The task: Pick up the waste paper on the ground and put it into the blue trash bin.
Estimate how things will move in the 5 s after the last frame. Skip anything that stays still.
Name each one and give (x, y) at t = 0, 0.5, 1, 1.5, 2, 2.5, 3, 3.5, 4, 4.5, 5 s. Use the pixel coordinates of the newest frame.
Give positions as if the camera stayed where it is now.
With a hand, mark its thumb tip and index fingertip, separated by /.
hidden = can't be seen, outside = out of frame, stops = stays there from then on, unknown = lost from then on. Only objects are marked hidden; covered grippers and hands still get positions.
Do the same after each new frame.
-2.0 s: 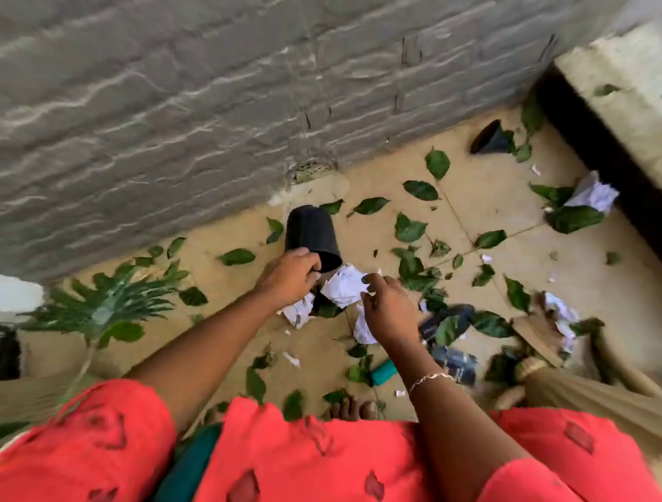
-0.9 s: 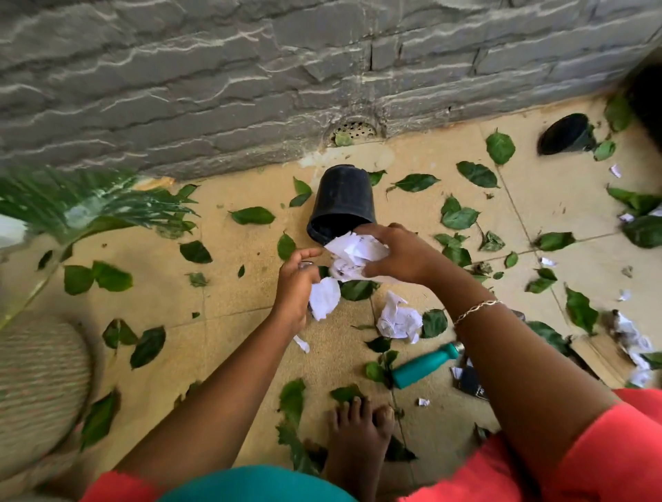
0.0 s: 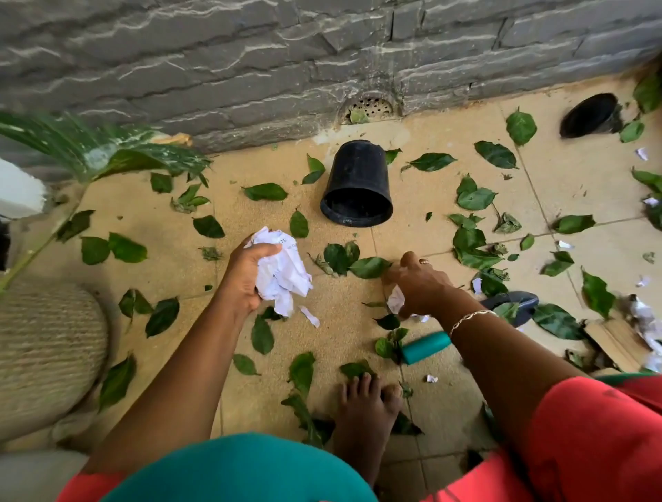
large crumpled white paper wad: (279, 269) (240, 295) (241, 311) (250, 316) (253, 317) (259, 318) (263, 313) (273, 299) (345, 215) hidden hidden
crumpled white paper ball: (397, 300) (317, 283) (304, 300) (302, 286) (304, 286) (306, 280) (323, 271) (334, 272) (470, 220) hidden hidden
thin white paper strip: (310, 316) (310, 316) (300, 326) (294, 328) (303, 312) (303, 289) (308, 273) (336, 252) hidden hidden hidden
left hand: (367, 357)/(381, 377) (247, 268)/(242, 260) (240, 279)/(232, 278) (255, 284)/(244, 283) (260, 283)/(246, 283) (266, 279)/(249, 268) (270, 277)/(253, 272) (275, 268)/(267, 266) (356, 151)/(342, 148) unknown
right hand: (399, 314)/(384, 275) (313, 294)/(309, 281) (303, 303)/(301, 297) (292, 326)/(282, 315) (305, 308)/(299, 303) (310, 280)/(304, 269) (315, 272)/(316, 274) (328, 259)/(318, 263) (441, 214)/(445, 193) unknown

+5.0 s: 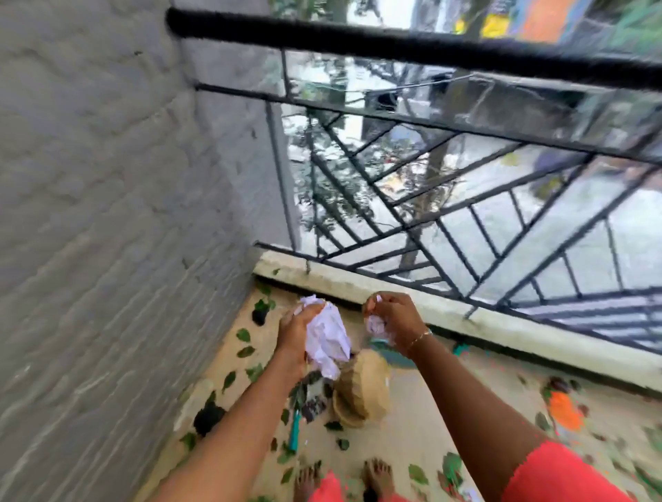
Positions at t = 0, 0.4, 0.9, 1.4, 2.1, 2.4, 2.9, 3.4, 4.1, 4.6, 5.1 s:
large crumpled white paper wad: (326, 334) (415, 359) (579, 457) outside outside outside outside hidden outside outside outside
crumpled white paper ball: (376, 327) (478, 391) outside outside outside outside hidden hidden outside outside outside
left hand: (330, 302)/(322, 307) (456, 337)/(438, 339) outside outside outside outside unknown
right hand: (368, 309)/(367, 315) (489, 371)/(493, 371) outside outside outside outside unknown

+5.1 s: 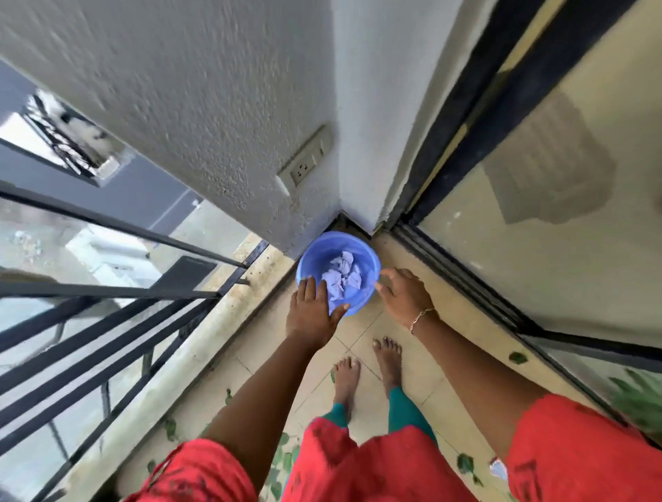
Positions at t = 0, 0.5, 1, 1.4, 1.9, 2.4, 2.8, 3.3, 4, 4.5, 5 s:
left hand: (344, 301)/(320, 275) (486, 411)/(431, 324) outside outside outside outside outside unknown
right hand: (377, 283)/(382, 274) (539, 434)/(556, 399) outside outside outside unknown

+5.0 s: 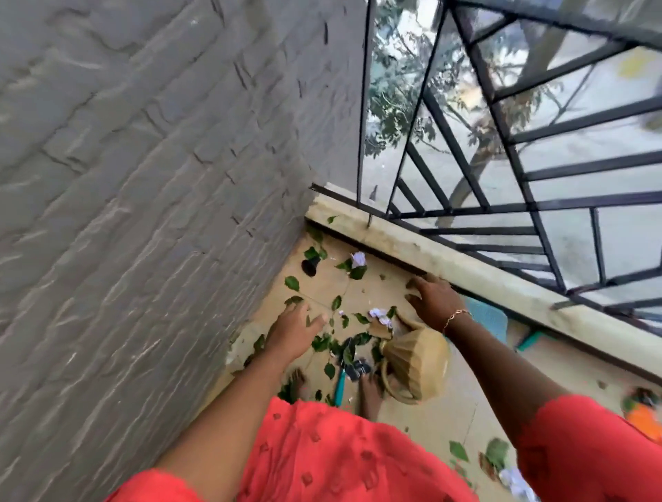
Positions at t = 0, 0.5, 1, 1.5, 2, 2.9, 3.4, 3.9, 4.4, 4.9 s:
black printed card: (358, 368) (358, 368) (358, 368) (358, 370) (356, 318) (351, 317) (351, 327) (348, 323) (334, 305) (323, 303)
torn crumpled white paper: (376, 313) (376, 313) (376, 313) (376, 313) (376, 313) (356, 311) (357, 325) (357, 319) (344, 312) (334, 314)
brown cardboard piece: (380, 329) (380, 329) (380, 329) (380, 329) (380, 329) (380, 329) (375, 332) (357, 306) (346, 303) (334, 301)
folded white paper piece: (386, 321) (386, 321) (386, 321) (386, 321) (386, 321) (386, 321) (382, 338) (370, 327) (358, 316) (346, 304)
left hand: (323, 312)/(309, 307) (314, 325)/(312, 325) (329, 358)/(329, 352) (339, 330)/(339, 325) (358, 313)/(357, 312) (356, 303)/(356, 303) (356, 315)/(355, 314) (357, 310)/(353, 308) (343, 301)/(340, 301) (331, 304)/(328, 304)
right hand: (406, 294)/(408, 284) (362, 327)/(364, 318) (358, 338)/(355, 341) (359, 357)/(359, 354) (357, 317)/(359, 310) (358, 312)/(356, 306) (381, 332)/(381, 322) (358, 311)/(357, 304) (377, 308)/(372, 302) (370, 303)/(372, 302)

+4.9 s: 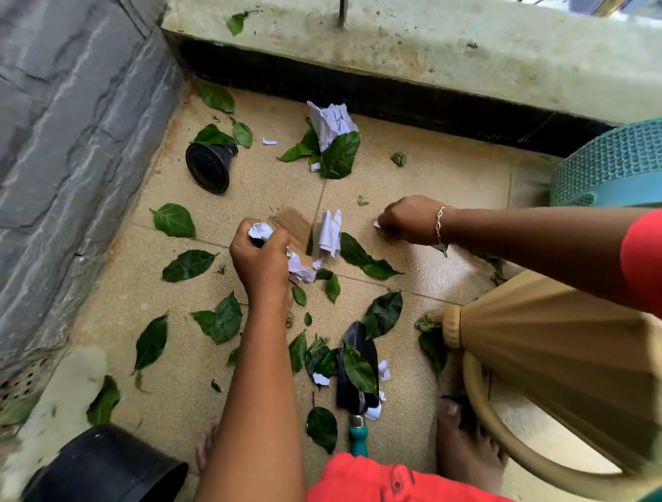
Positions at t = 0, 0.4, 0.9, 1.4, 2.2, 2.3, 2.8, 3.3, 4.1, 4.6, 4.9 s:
torn crumpled white paper: (300, 269) (321, 274) (305, 255) (288, 255) (262, 282) (266, 287) (249, 300) (241, 304) (276, 267) (287, 252) (290, 228)
brown cardboard piece: (291, 228) (291, 246) (292, 268) (281, 283) (264, 303) (265, 306) hidden hidden (274, 287) (283, 266) (284, 245)
folded white paper piece: (329, 232) (331, 223) (298, 199) (273, 190) (238, 250) (236, 252) (222, 257) (204, 269) (229, 232) (242, 213) hidden
crumpled lined white paper: (331, 122) (331, 122) (331, 122) (331, 122) (331, 122) (331, 122) (331, 122) (331, 122) (331, 122) (333, 123) (277, 171)
left hand: (283, 242)/(273, 239) (340, 218)/(318, 227) (309, 219)/(318, 216) (283, 209)/(288, 202) (252, 254)/(260, 239) (255, 259)/(261, 243) (247, 253)/(248, 246) (231, 263)/(230, 261) (252, 222)/(258, 223) (265, 209)/(272, 199) (266, 164)/(290, 177)
right hand: (385, 227)/(386, 226) (375, 217)/(369, 216) (314, 214)/(318, 209) (291, 208)/(294, 204) (314, 254)/(306, 251) (316, 251)/(314, 250) (244, 255)/(251, 246) (269, 280)/(267, 282) (286, 177)/(286, 173) (345, 101)/(328, 98) (284, 164)/(280, 148)

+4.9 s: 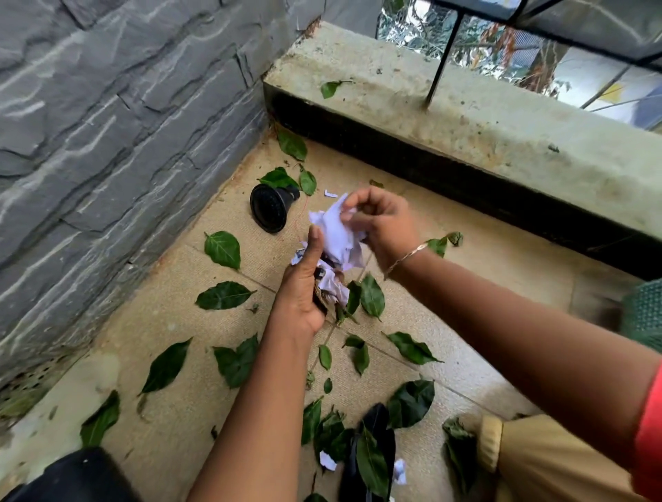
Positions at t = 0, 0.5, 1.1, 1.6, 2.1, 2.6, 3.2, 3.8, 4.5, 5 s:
torn crumpled white paper: (332, 284) (292, 306) (277, 327) (290, 321) (264, 333) (266, 328) (275, 325) (264, 328) (280, 343) (324, 348)
brown cardboard piece: (326, 304) (290, 328) (278, 346) (303, 343) (279, 352) (281, 348) (289, 348) (276, 349) (285, 368) (329, 374)
crumpled lined white paper: (338, 232) (277, 266) (260, 287) (276, 282) (245, 293) (247, 290) (255, 289) (245, 299) (268, 307) (320, 310)
small torn white paper bit: (327, 461) (327, 461) (327, 461) (327, 461) (327, 461) (327, 461) (327, 461) (327, 461) (327, 426) hidden
left hand: (333, 226)/(347, 236) (282, 269)/(290, 258) (265, 276)/(267, 266) (281, 272)/(284, 258) (251, 285)/(253, 269) (245, 279)/(257, 276) (255, 279)/(269, 281) (247, 281)/(270, 302) (271, 295)/(283, 311) (321, 301)/(337, 313)
right hand: (345, 224)/(347, 210) (377, 239)/(376, 227) (321, 192)/(322, 183) (349, 190)/(345, 187) (317, 224)/(311, 224) (327, 292)/(321, 293) (362, 238)/(356, 233) (357, 288)/(345, 297) (326, 435)/(327, 430) (408, 467)/(385, 445)

